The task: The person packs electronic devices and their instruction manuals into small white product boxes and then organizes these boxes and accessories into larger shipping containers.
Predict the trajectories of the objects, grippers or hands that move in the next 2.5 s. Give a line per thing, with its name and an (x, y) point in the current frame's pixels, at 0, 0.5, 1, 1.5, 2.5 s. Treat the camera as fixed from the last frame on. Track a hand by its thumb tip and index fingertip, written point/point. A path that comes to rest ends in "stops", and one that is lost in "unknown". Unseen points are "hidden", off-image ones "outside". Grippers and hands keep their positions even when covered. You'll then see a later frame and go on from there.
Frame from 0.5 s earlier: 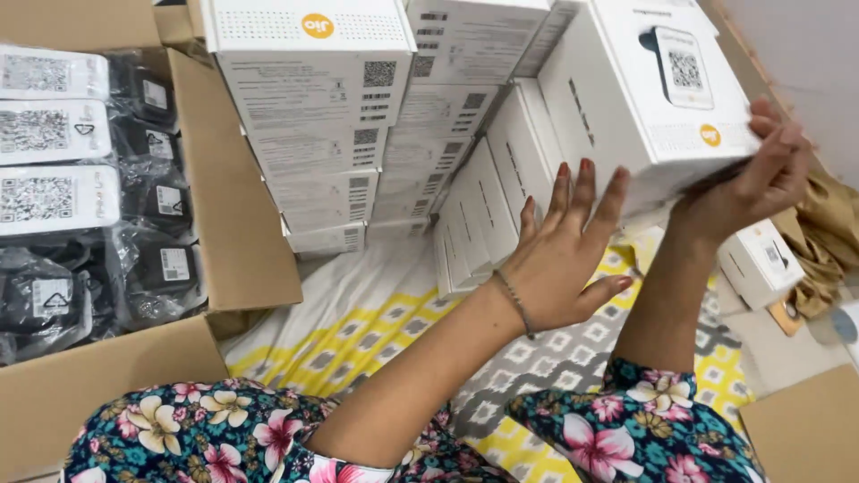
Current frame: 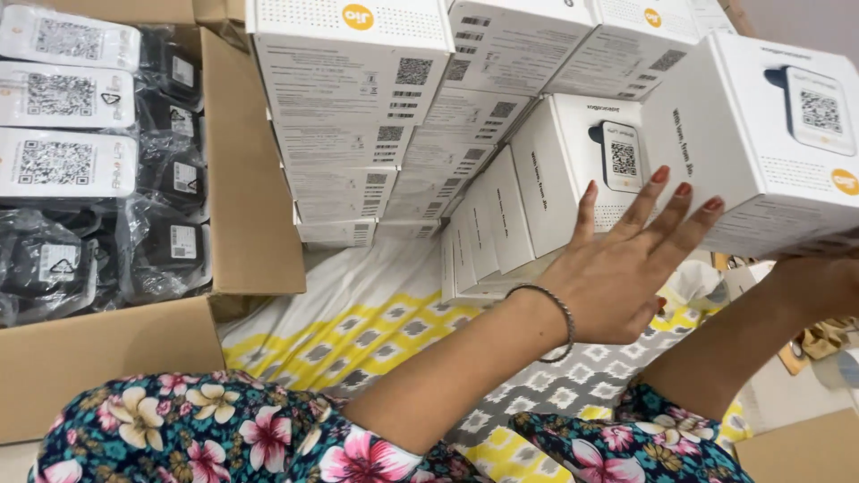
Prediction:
white Jio product box: (758, 141) (746, 104) hidden hidden hidden
left hand: (650, 295)/(715, 201) (665, 227)/(701, 183) (207, 210)/(154, 144) unknown
right hand: outside/(851, 193) outside/(844, 204) (207, 246)/(170, 186) unknown

